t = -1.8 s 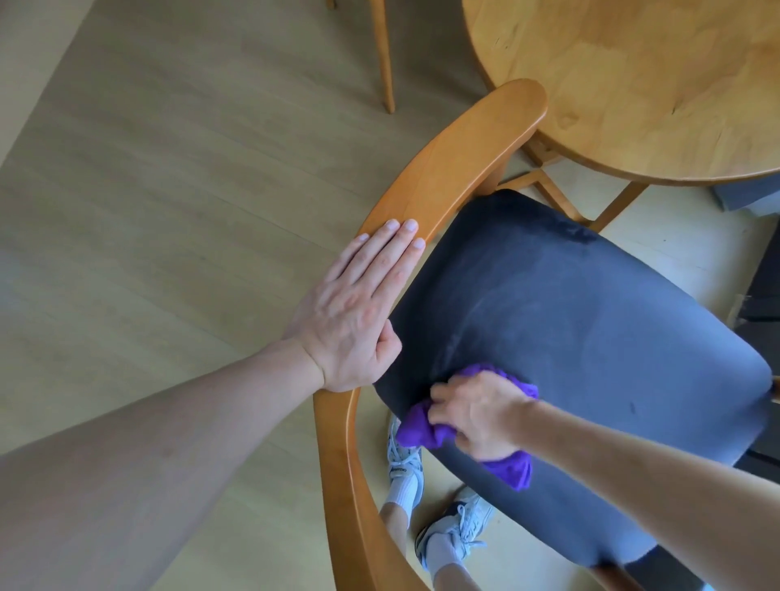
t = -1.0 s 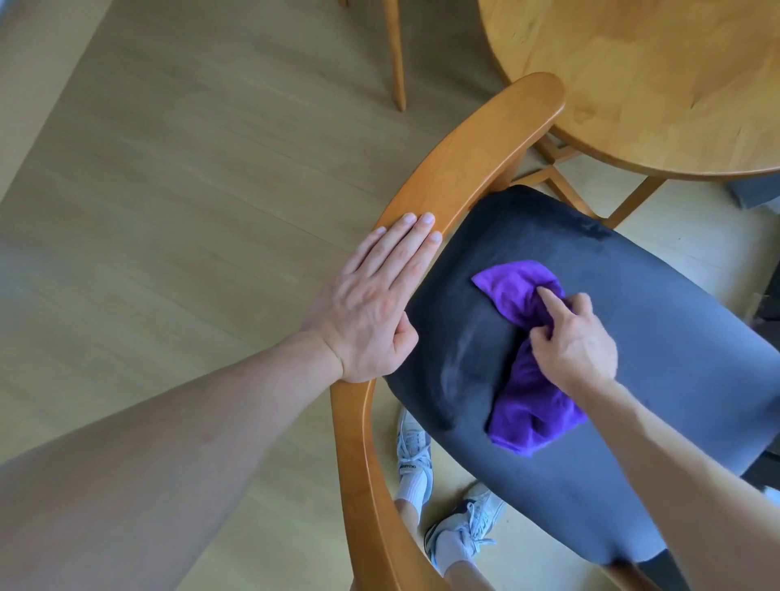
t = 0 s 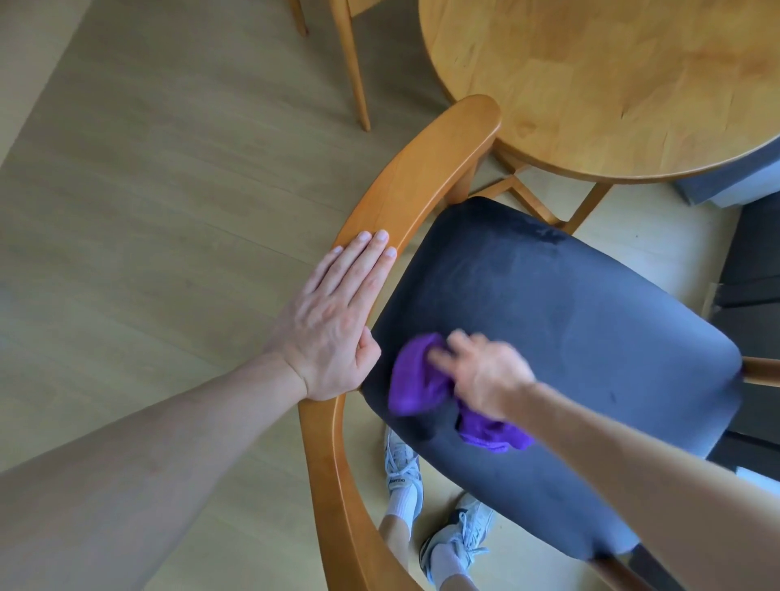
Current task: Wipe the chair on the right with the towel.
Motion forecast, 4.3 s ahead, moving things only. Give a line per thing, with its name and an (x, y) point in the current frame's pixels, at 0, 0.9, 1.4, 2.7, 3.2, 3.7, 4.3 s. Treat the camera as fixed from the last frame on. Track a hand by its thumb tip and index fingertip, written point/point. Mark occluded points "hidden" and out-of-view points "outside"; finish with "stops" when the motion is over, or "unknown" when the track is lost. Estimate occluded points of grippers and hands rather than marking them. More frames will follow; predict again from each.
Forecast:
purple towel: (453, 396) (527, 361) (512, 359) (573, 343) (539, 312) (563, 348) (524, 309)
left hand: (361, 326)/(385, 246) (361, 322)/(387, 247) (363, 324)/(386, 248) (464, 334)/(496, 275) (467, 312)/(481, 224) stops
right hand: (457, 375)/(433, 349) (528, 335)/(538, 292) (515, 316)/(519, 277) (612, 273)/(599, 262) (492, 264)/(517, 202) (599, 289)/(595, 255) (531, 233)/(518, 210)

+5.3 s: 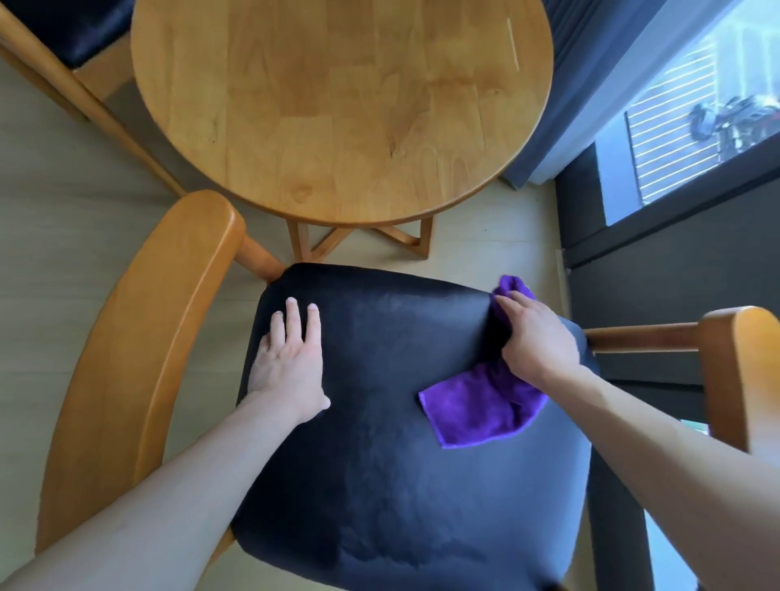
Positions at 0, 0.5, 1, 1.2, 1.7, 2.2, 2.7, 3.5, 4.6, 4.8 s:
purple towel: (491, 388) (478, 388) (528, 400) (520, 402) (558, 406) (521, 436) (531, 456) (541, 463) (538, 413) (550, 403)
left hand: (326, 393)/(309, 298) (404, 415)/(412, 316) (404, 415)/(416, 317) (406, 414)/(415, 315) (409, 412)/(415, 314) (406, 419)/(418, 318) (413, 405)/(434, 318) (445, 408)/(514, 332) (431, 355)/(513, 330) (429, 356)/(513, 330)
right hand: (516, 345)/(500, 305) (462, 337)/(447, 289) (504, 344)/(501, 325) (502, 353)/(491, 304) (511, 447)/(503, 384) (477, 431)/(506, 398) (588, 417)/(590, 417) (600, 416)/(601, 425) (553, 373)/(556, 365) (580, 354)/(610, 342)

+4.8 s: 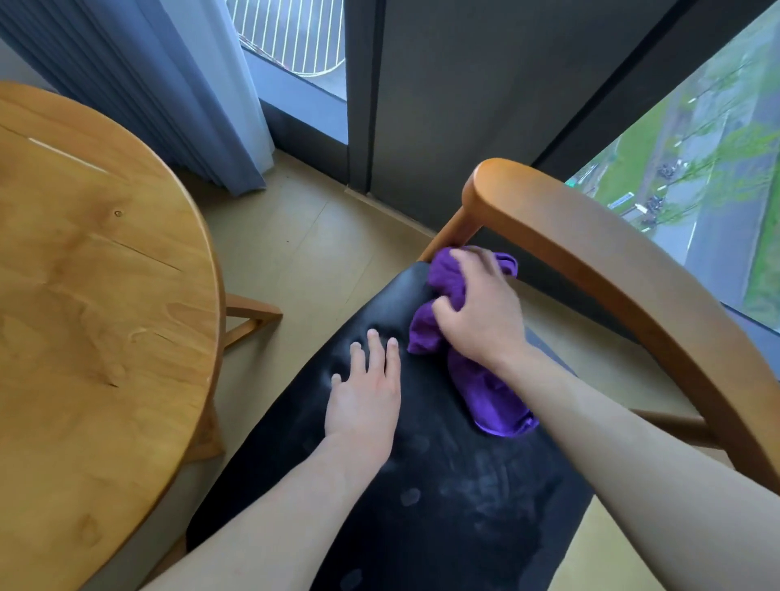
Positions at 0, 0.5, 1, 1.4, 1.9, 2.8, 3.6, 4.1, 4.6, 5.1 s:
purple towel: (469, 353) (494, 369) (470, 348) (527, 396) (547, 416) (579, 479) (565, 501) (579, 543) (549, 554) (533, 561)
left hand: (371, 423)/(389, 333) (374, 428)/(392, 334) (384, 435)/(397, 333) (382, 434)/(396, 334) (386, 438)/(400, 333) (403, 442)/(457, 356) (410, 455)/(459, 358) (412, 447)/(509, 417) (415, 438)/(506, 421) (391, 534)/(474, 458)
right hand: (441, 298)/(446, 263) (481, 314)/(485, 303) (438, 312)/(442, 291) (518, 328)/(520, 327) (559, 371)/(558, 359) (578, 436)/(596, 427) (594, 441)/(609, 431) (609, 485)/(617, 461) (543, 533)/(571, 504) (553, 498)/(586, 476)

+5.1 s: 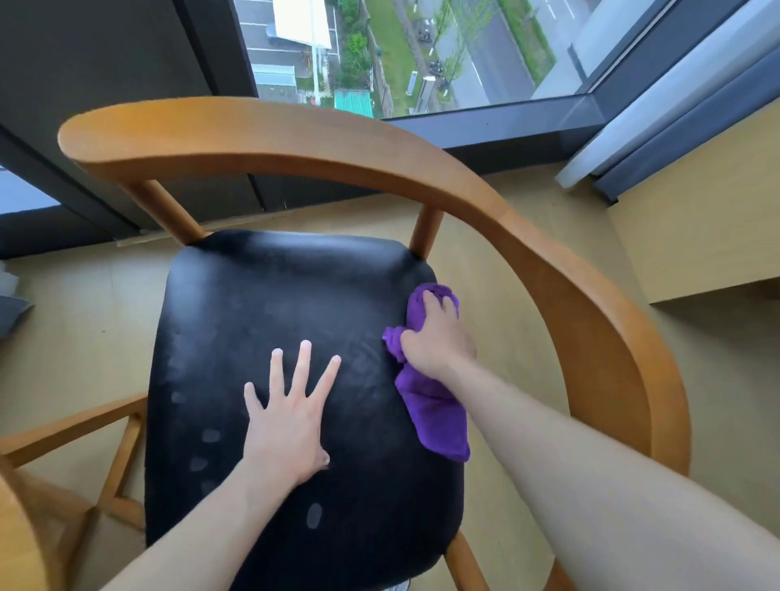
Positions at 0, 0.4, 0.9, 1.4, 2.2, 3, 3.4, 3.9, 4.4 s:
purple towel: (427, 380) (437, 472) (427, 386) (411, 423) (394, 406) (362, 486) (286, 403) (318, 508) (292, 533)
left hand: (326, 458)/(334, 354) (330, 456)/(334, 350) (328, 455)/(335, 349) (328, 452)/(336, 347) (266, 502)/(241, 395) (261, 506)/(238, 397) (191, 509)/(195, 428) (142, 566)/(149, 479) outside/(115, 547)
right hand: (404, 330)/(423, 297) (416, 464)/(416, 451) (402, 416)/(408, 359) (401, 383)/(407, 343) (333, 409)/(353, 356) (304, 548)/(297, 493) (269, 405)/(279, 372) (255, 570)/(235, 549) outside

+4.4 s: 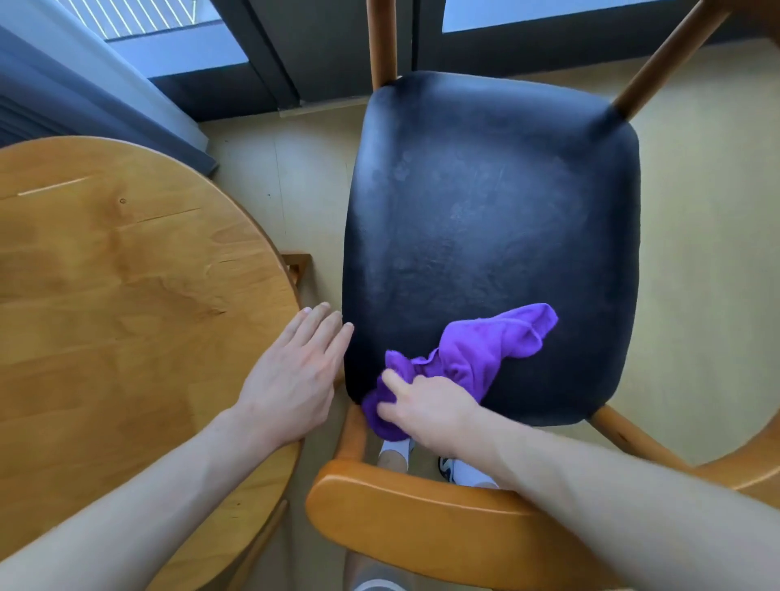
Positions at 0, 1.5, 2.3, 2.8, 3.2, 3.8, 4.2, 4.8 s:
purple towel: (461, 359) (420, 204) (507, 298) (534, 387) (567, 373) (439, 352) (392, 183) (404, 275)
left hand: (322, 378)/(337, 326) (392, 314)/(382, 236) (465, 285)/(477, 199) (520, 337)/(527, 276) (528, 385)/(543, 347) (389, 344)/(397, 329) (348, 170)/(344, 142) (396, 305)/(407, 280)
right hand: (416, 409)/(395, 404) (384, 159)/(378, 142) (521, 280)/(503, 259) (575, 369)/(574, 344) (586, 372)/(602, 339) (450, 354)/(463, 371) (414, 141)/(434, 139) (427, 292)/(446, 280)

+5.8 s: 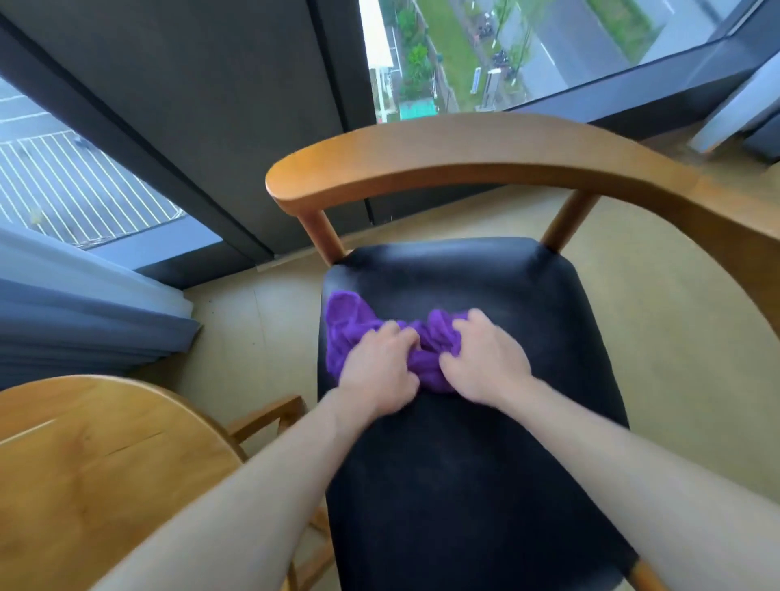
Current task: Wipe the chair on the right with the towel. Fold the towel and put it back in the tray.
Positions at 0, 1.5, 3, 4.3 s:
purple towel: (402, 347) (524, 501) hidden hidden
left hand: (408, 373)/(413, 355) (535, 556)/(542, 516) unknown
right hand: (446, 349)/(453, 350) (607, 554)/(598, 518) unknown

